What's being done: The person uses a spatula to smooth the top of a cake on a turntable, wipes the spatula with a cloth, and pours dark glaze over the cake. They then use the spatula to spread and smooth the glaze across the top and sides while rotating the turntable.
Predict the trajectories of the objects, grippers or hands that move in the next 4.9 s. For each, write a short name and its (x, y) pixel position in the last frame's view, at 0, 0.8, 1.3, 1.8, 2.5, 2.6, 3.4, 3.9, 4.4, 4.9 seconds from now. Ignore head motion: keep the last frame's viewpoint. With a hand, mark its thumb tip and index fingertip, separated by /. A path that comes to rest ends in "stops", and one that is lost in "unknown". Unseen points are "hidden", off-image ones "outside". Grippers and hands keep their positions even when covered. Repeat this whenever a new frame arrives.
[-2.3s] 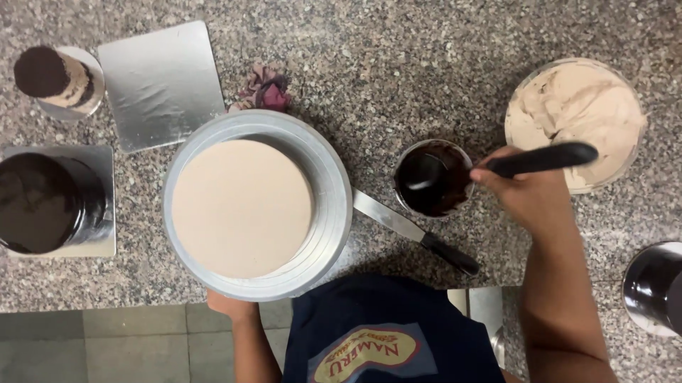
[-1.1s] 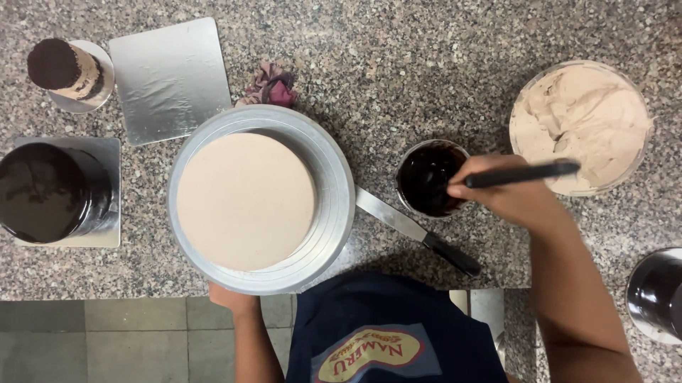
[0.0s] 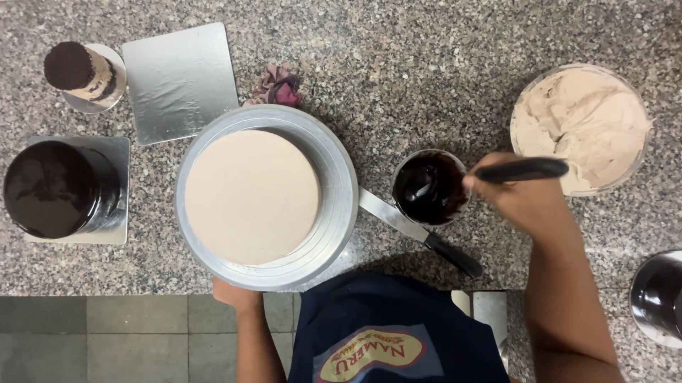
short black-handled spatula, chocolate-stained: (490, 173) (475, 177) (481, 175) (482, 175) (515, 182) (488, 178) (483, 185) (486, 181) (511, 183) (517, 185)
left hand: (250, 251)/(234, 250) (252, 251)/(236, 250) (252, 249)/(238, 251) (256, 249)/(239, 250) (256, 251)/(237, 249) (254, 250)/(237, 249) (256, 248)/(239, 249) (258, 246)/(240, 245) (256, 244)/(239, 245) (256, 238)/(239, 234)
right hand: (458, 186)/(462, 191) (449, 185)/(454, 189) (452, 185)/(459, 187) (452, 185)/(461, 191) (477, 187)/(484, 188) (457, 185)/(464, 188) (454, 190)/(460, 193) (455, 188)/(462, 190) (465, 180)/(472, 172) (465, 190)/(472, 169)

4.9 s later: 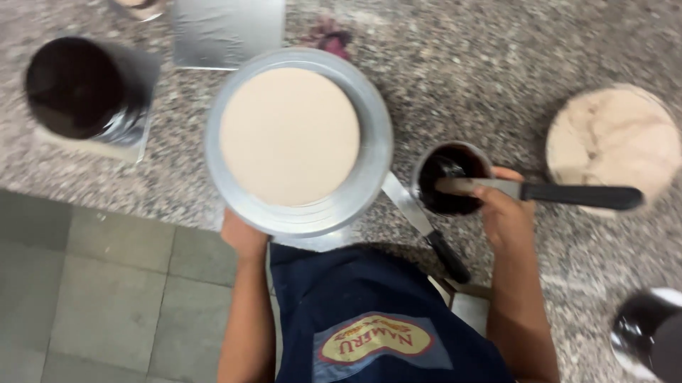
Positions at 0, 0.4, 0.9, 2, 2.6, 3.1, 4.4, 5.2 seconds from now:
round metal cake turntable: (299, 143) (299, 143) (334, 166) (345, 168) (343, 161) (339, 159) (338, 154) (334, 151)
round frosted cake: (290, 136) (290, 136) (332, 160) (345, 164) (342, 158) (338, 155) (336, 151) (332, 146)
clear plastic jug of dark glaze: (453, 180) (506, 149) (432, 111) (404, 117) (398, 119) (389, 119) (371, 133) (365, 136)
short black-handled spatula, chocolate-stained: (536, 193) (599, 190) (550, 187) (469, 239) (458, 247) (440, 251) (409, 269) (406, 272)
left hand: (264, 200)/(247, 193) (205, 197)/(217, 194) (301, 238)/(312, 233) (301, 237)/(310, 230) (294, 228)/(303, 222) (301, 239)/(310, 234) (288, 225)/(297, 223) (293, 230)/(304, 227)
right hand: (483, 190)/(494, 170) (544, 173)/(577, 154) (483, 122)/(532, 95) (453, 144)/(485, 131) (448, 153)/(480, 144) (444, 160)/(469, 151) (431, 178)/(456, 174) (427, 182)/(457, 182)

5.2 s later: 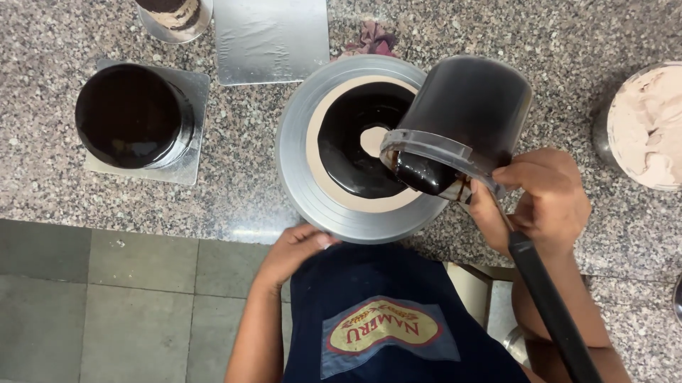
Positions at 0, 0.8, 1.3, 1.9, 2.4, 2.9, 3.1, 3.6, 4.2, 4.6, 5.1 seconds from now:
round metal cake turntable: (369, 150) (369, 149) (373, 151) (374, 154) (379, 152) (357, 166) (358, 153) (368, 144) (360, 161) (369, 163) (365, 165)
round frosted cake: (372, 145) (374, 143) (377, 146) (382, 145) (388, 144) (359, 160) (357, 147) (368, 136) (360, 153) (371, 155) (364, 160)
clear plastic jug of dark glaze: (458, 128) (459, 134) (456, 135) (554, 17) (541, 83) (606, 86) stops
short black-handled spatula, chocolate-stained: (527, 257) (532, 269) (590, 205) outside (620, 122) (663, 122) stops
long black-handled palette knife: (492, 236) (492, 236) (492, 236) (492, 236) (492, 236) (492, 236) (494, 227) (492, 284) (500, 283) (524, 370) (548, 257)
left hand: (319, 232)/(329, 228) (313, 223)/(322, 216) (289, 205)/(301, 198) (293, 208)/(305, 202) (289, 198)/(305, 197) (268, 160)/(281, 155) (267, 145)/(281, 144) (282, 104)/(295, 104) (272, 196)/(290, 200) (262, 145)/(282, 153) (284, 205)/(297, 200)
right hand: (473, 176)/(508, 174) (475, 182)/(510, 178) (506, 150)/(543, 130) outside (569, 94)/(566, 97) (435, 293)/(425, 269) (465, 257)/(468, 233) (470, 293)/(464, 280) (469, 294)/(454, 269) (510, 378)/(482, 353) (490, 260)/(497, 245)

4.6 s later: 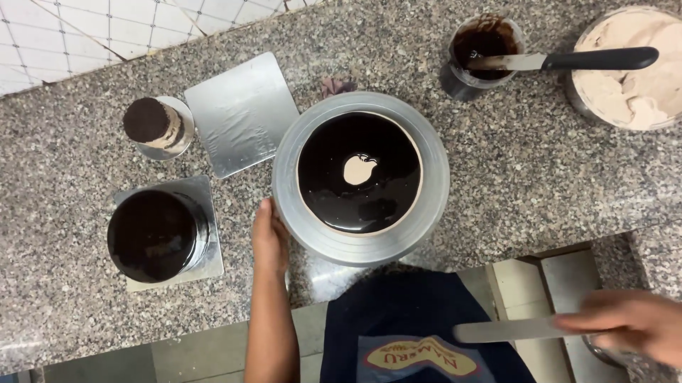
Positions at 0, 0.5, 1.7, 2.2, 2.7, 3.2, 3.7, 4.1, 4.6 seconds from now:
round frosted cake: (359, 171) (356, 178) (362, 182) stops
long black-handled palette knife: (575, 324) (497, 212) (473, 204) (476, 204) stops
left hand: (263, 201)/(283, 201) (301, 245)/(312, 236) (318, 266)/(325, 262) (306, 257)/(314, 250) (310, 261)/(317, 255) (311, 263)/(317, 256) (304, 254)/(310, 247) (309, 263)/(316, 256) (305, 258)/(311, 247)
right hand: (586, 338)/(545, 320) (494, 227)/(492, 211) (470, 222)/(464, 210) stops

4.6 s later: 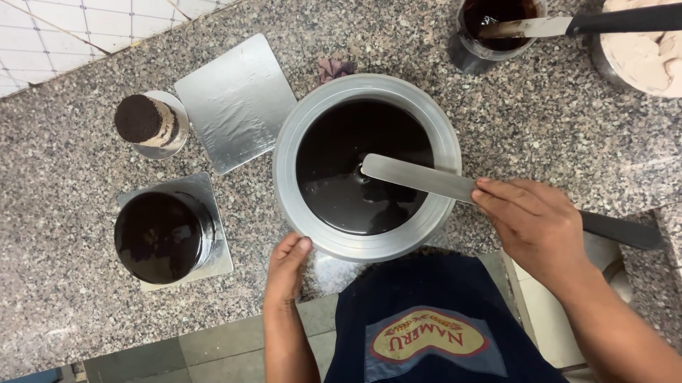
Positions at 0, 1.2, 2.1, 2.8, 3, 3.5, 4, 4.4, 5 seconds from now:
left hand: (312, 247)/(317, 235) (313, 248)/(320, 240) (311, 246)/(318, 237) (307, 242)/(313, 232) (315, 252)/(321, 240) (315, 251)/(320, 241) (304, 242)/(310, 234) (312, 249)/(317, 239) (303, 242)/(306, 244)

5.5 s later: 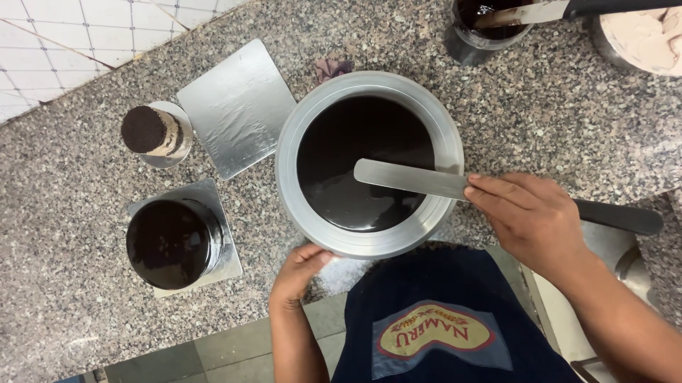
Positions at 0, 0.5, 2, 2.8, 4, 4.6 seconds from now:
long black-handled palette knife: (504, 194) (503, 195) (505, 196) (506, 195) (505, 197) (504, 211)
left hand: (324, 253)/(331, 242) (325, 254)/(330, 243) (310, 243)/(315, 231) (326, 255)/(332, 245) (346, 267)/(348, 243) (342, 248)/(342, 234)
right hand: (487, 205)/(470, 191) (486, 205)/(468, 191) (487, 205)/(470, 191) (488, 205)/(470, 191) (485, 207)/(468, 194) (487, 221)/(469, 208)

